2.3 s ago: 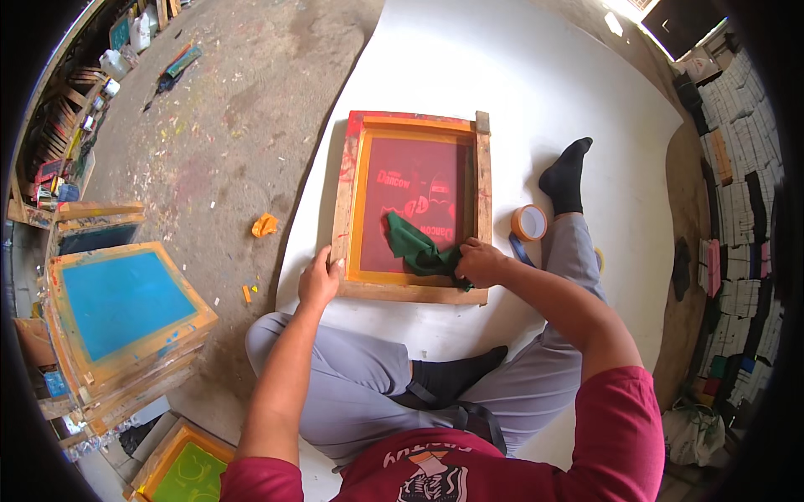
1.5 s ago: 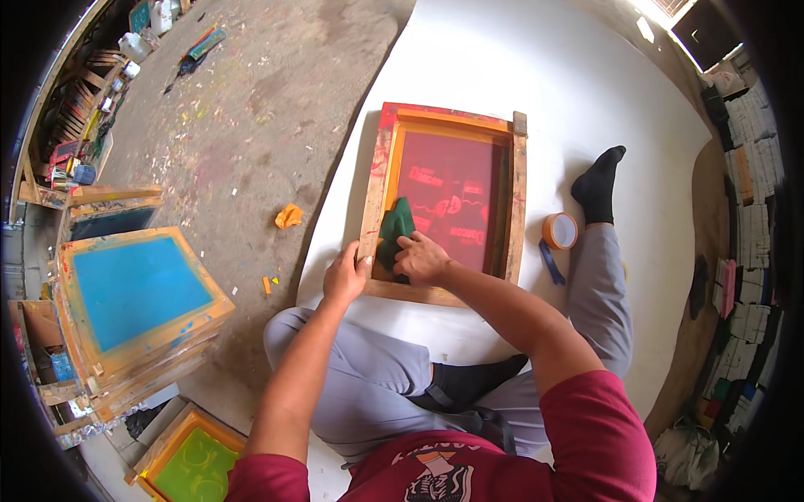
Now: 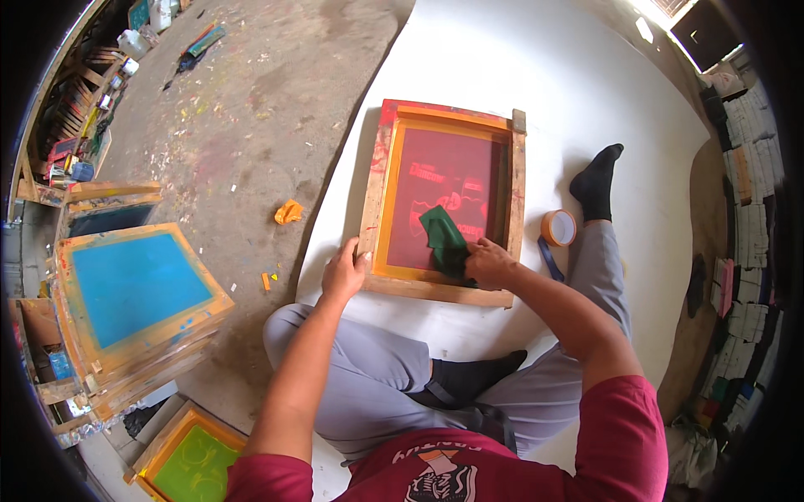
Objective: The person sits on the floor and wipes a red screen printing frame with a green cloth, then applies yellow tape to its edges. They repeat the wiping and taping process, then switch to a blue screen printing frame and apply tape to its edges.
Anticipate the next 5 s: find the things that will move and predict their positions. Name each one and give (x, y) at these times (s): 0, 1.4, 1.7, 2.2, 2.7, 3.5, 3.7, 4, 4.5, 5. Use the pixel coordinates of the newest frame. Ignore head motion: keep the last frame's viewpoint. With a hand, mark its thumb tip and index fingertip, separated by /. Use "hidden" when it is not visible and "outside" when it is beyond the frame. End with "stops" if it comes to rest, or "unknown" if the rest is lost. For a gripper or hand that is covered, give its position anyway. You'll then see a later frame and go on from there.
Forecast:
green cloth: (445, 240) (451, 243) (438, 244) (440, 244) (454, 249) (461, 246) (452, 240) (422, 235) stops
right hand: (477, 277)/(473, 279) (408, 289)/(421, 279) (388, 291)/(399, 276) (416, 306)/(440, 280) (461, 308)/(483, 283) (490, 282)/(481, 280) (460, 278)/(454, 275) (391, 278)/(394, 269) (391, 290)/(384, 264) (389, 292)/(380, 262)

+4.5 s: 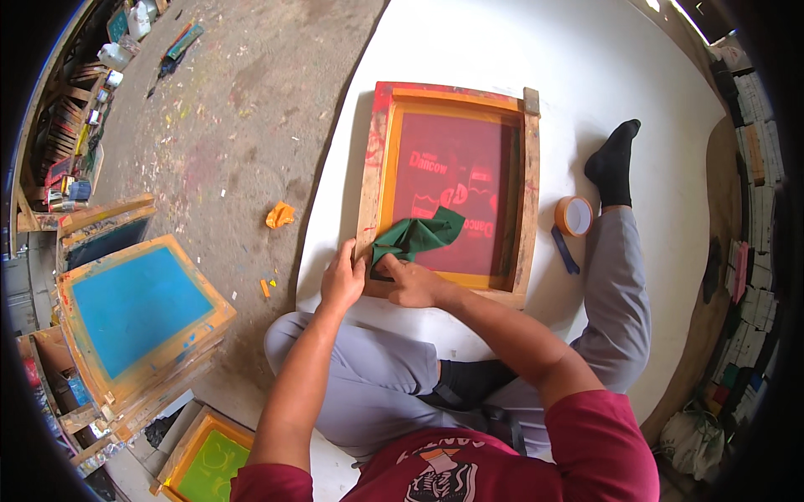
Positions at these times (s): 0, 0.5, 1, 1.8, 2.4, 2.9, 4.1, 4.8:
green cloth: (417, 235) (417, 235) (447, 248) (440, 235) (458, 212) stops
yellow-orange tape roll: (573, 216) (573, 216) (573, 216) (573, 216) (572, 212) (528, 249) (468, 311) (489, 341)
left hand: (364, 259)/(352, 242) (363, 259)/(352, 242) (363, 260)/(352, 245) (361, 259)/(349, 243) (362, 253)/(350, 237) (461, 275)/(440, 224) (478, 306)/(431, 249) (468, 318)/(446, 263)
right hand: (394, 295)/(386, 266) (392, 297)/(381, 265) (507, 297)/(497, 281) (461, 249)/(456, 235) (556, 223)/(568, 215) (531, 272)/(530, 260) (489, 305)/(492, 285) (472, 308)/(482, 300)

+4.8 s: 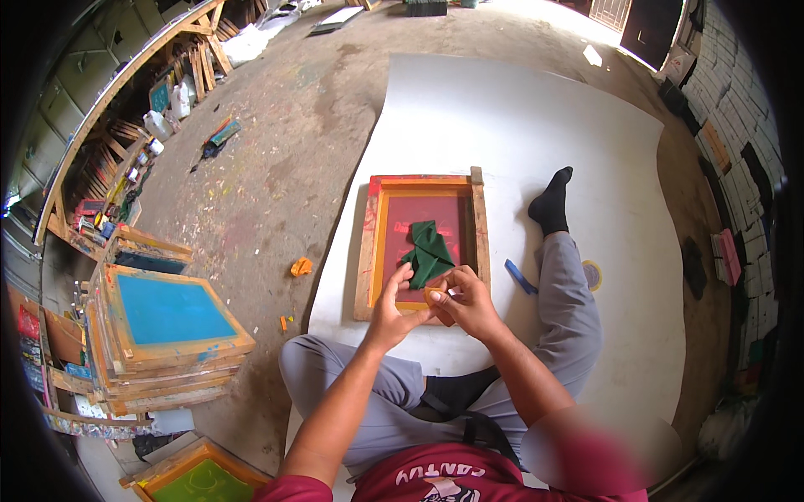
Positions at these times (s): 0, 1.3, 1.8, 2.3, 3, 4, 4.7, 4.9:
yellow-orange tape roll: (441, 301) (468, 298) (504, 322) (503, 312) (503, 312) (514, 310) stops
blue utility knife: (520, 277) (520, 277) (520, 277) (520, 277) (520, 277) (520, 277) (518, 261) (516, 261)
strip of yellow tape: hidden (427, 291) (431, 319) stops
left hand: (434, 309)/(415, 273) (396, 279)/(396, 284) (374, 312)/(372, 318) (375, 311)/(371, 314) stops
right hand: (432, 293)/(441, 292) (464, 306)/(461, 283) (499, 335)/(501, 314) (498, 325)/(502, 306) (500, 322)/(500, 311) (472, 343)/(483, 303) (518, 272)/(528, 270) (517, 273)/(523, 274)

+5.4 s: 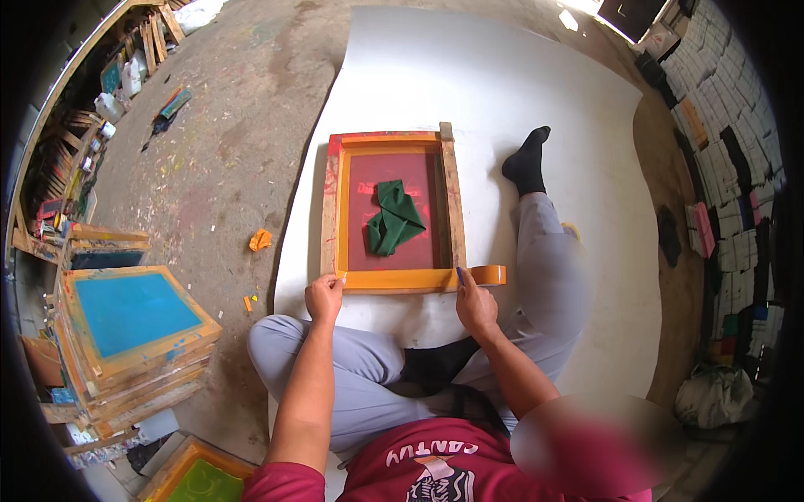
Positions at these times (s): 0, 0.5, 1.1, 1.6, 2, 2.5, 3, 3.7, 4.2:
yellow-orange tape roll: (491, 275) (491, 275) (491, 275) (489, 278) (499, 209) (494, 196) stops
blue utility knife: (461, 277) (461, 279) (463, 295) (488, 263) (507, 211) (488, 229) (495, 232) stops
strip of yellow tape: (398, 280) (398, 280) (400, 279) (400, 279) (397, 280) (397, 278) (402, 270) (396, 258) (394, 266)
left hand: (343, 277)/(337, 278) (343, 278)/(337, 279) (344, 278)/(337, 277) (342, 276)/(336, 277) (338, 278)/(334, 279) (342, 274)/(337, 274) (353, 268)/(348, 265) (334, 256)/(332, 258) (335, 261)/(333, 265)
right hand: (463, 288)/(463, 270) (461, 290)/(464, 270) (463, 309)/(463, 288) (488, 273)/(497, 269) (500, 218)/(506, 213) (481, 233)/(490, 219) (443, 270)/(444, 264) (460, 252)/(461, 253) (456, 263)/(460, 263)

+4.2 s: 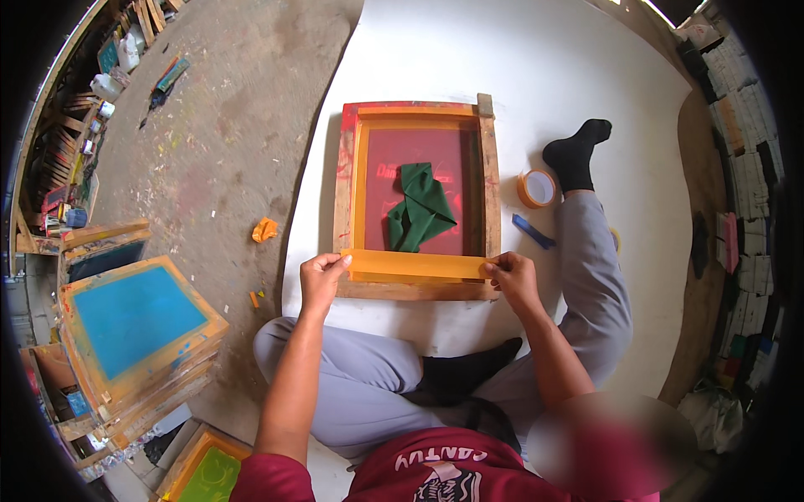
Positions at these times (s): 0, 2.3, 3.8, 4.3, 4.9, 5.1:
strip of yellow tape: (417, 265) (417, 279) stops
left hand: (349, 257)/(348, 260) (355, 279)/(354, 276) (351, 282)/(352, 284) (349, 285)/(347, 288) (361, 303)/(364, 271) (358, 304)/(361, 280)
right hand: (487, 264)/(490, 263) (485, 278)/(482, 277) (485, 282)/(479, 285) (485, 286)/(481, 288) (478, 300)/(480, 271) (474, 307)/(472, 281)

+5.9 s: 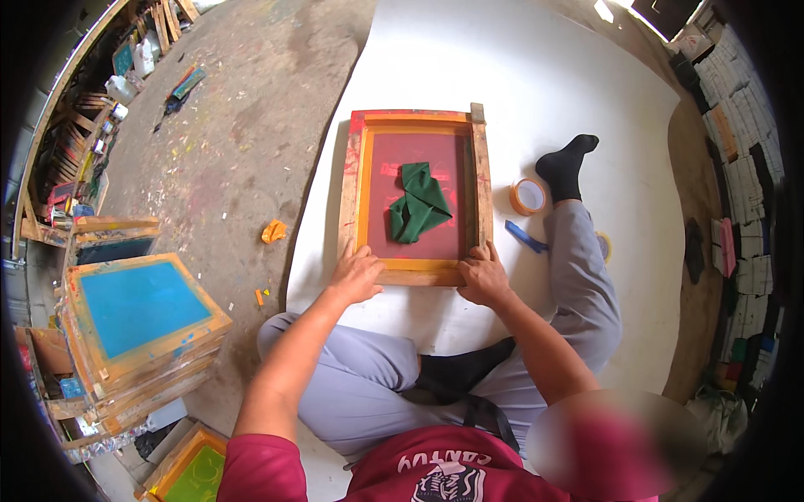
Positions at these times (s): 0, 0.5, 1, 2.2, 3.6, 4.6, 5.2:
green cloth: (418, 202) (418, 202) (418, 202) (418, 202) (412, 202) (362, 242) (368, 243)
left hand: (381, 289)/(380, 270) (400, 291)/(402, 271) (353, 276)/(356, 257) (345, 275)/(351, 267) (356, 288)/(352, 277) (353, 273)/(339, 267) (353, 275)/(339, 270)
right hand: (462, 286)/(460, 267) (450, 293)/(449, 270) (475, 283)/(474, 263) (479, 279)/(475, 275) (417, 225)/(426, 212) (362, 279)/(368, 267) (381, 274)/(384, 268)

